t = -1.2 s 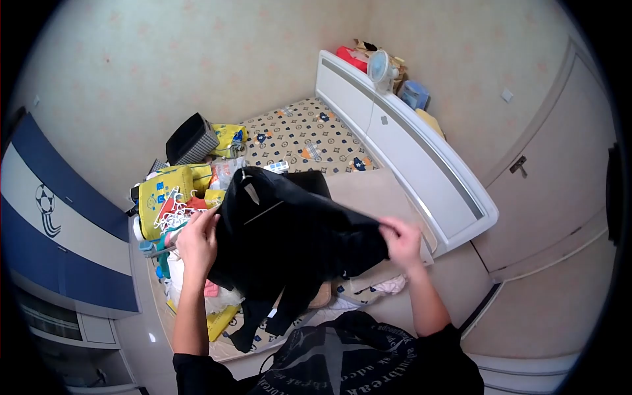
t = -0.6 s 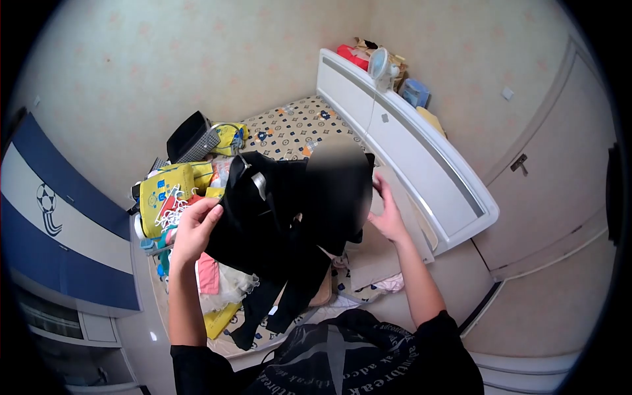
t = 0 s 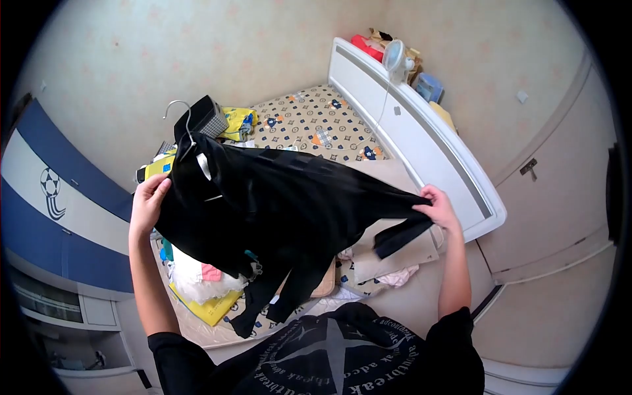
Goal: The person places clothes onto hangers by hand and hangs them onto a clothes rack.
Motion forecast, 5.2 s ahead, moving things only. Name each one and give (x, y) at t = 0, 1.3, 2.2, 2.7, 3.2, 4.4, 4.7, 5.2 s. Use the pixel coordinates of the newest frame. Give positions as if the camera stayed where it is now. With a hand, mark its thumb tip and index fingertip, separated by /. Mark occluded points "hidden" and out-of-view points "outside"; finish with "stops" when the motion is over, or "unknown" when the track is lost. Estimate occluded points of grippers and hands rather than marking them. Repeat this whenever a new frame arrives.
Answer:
black shirt on a hanger: (276, 205) (308, 143) (306, 178) (366, 230) (459, 264) (397, 230) stops
black trousers: (286, 288) (286, 288) (286, 288) (286, 288) (286, 288) (286, 288) (286, 288) (256, 227)
left hand: (169, 181)/(172, 181) (270, 110)/(279, 106) (248, 177)/(260, 168) (338, 222)/(344, 216) (436, 231)/(441, 231) (317, 262)/(311, 255) (293, 294)/(280, 289) (318, 310)/(315, 307)
right hand: (418, 205)/(420, 200) (283, 276)/(284, 270) (271, 285)/(272, 272) (344, 288)/(352, 268) (428, 308)/(437, 301) (376, 263)/(375, 257) (332, 277)/(332, 272) (314, 263)/(322, 265)

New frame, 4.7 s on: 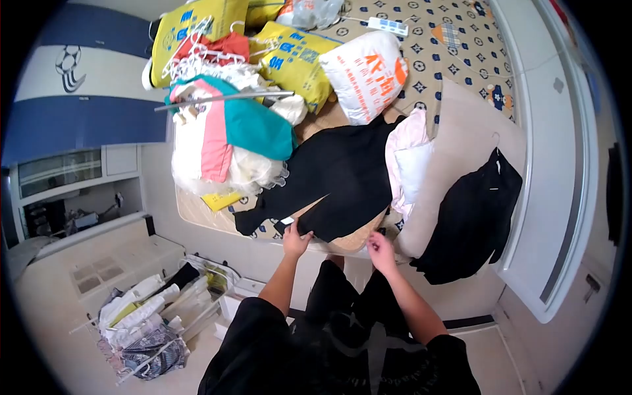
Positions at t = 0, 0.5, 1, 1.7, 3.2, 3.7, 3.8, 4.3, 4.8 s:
black shirt on a hanger: (472, 219) (472, 219) (472, 219) (472, 219) (472, 219) (460, 216) (463, 216) (457, 241) (294, 317)
black trousers: (334, 178) (328, 178) (291, 223) (281, 234) (372, 266) (344, 290) (334, 301) (295, 339) outside
left hand: (309, 232)/(297, 218) (320, 289)/(319, 282) (268, 224)/(290, 230) (247, 261)/(259, 253) (337, 316)/(346, 301) (276, 355)/(280, 336) (271, 362)/(274, 345) (259, 388)/(255, 374) outside
right hand: (366, 245)/(369, 236) (355, 207)/(365, 209) (266, 315)/(274, 308) (295, 221)/(286, 217) (509, 200)/(515, 191) (499, 158)/(503, 151) (502, 157)/(505, 154) (488, 212)/(492, 206) (251, 373)/(245, 367)

